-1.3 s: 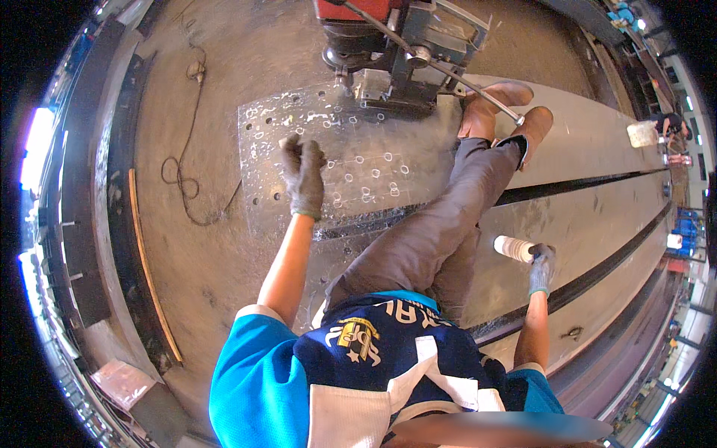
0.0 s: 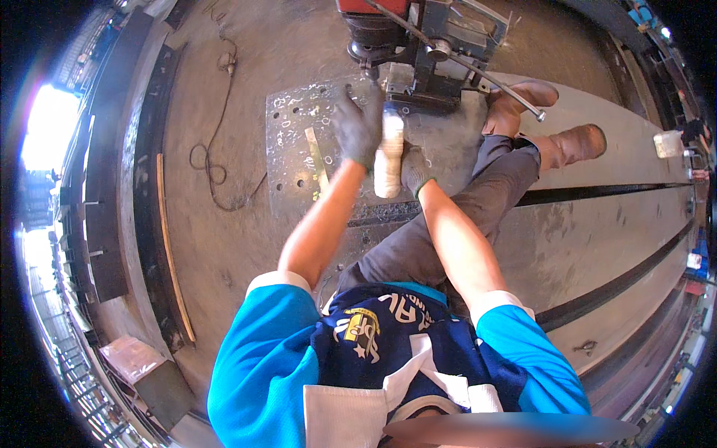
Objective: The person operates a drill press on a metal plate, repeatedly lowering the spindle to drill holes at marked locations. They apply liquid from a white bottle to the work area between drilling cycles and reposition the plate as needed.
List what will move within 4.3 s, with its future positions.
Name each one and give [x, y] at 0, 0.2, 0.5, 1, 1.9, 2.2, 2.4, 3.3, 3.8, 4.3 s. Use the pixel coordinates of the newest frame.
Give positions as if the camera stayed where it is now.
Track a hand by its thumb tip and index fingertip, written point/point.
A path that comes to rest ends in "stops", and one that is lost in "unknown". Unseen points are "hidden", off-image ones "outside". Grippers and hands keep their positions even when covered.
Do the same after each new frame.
white plastic bottle with blue cap: [389, 153] [387, 159] [391, 167] [394, 169] [388, 165] [384, 159] [382, 161] [379, 166] [381, 164] [387, 164]
left hand: [378, 85]/[340, 82] outside outside [348, 2]/[333, 4] [356, 10]/outside [354, 11]/outside [352, 11]/outside [349, 7]/outside [347, 4]/outside outside
right hand: [394, 143]/[384, 140] [392, 165]/[391, 155] [401, 179]/[404, 168] [402, 174]/[403, 165] [400, 177]/[403, 164] [394, 168]/[394, 158] [391, 168]/[392, 158] [385, 165]/[390, 163] [390, 167]/[394, 162] [400, 173]/[403, 163]

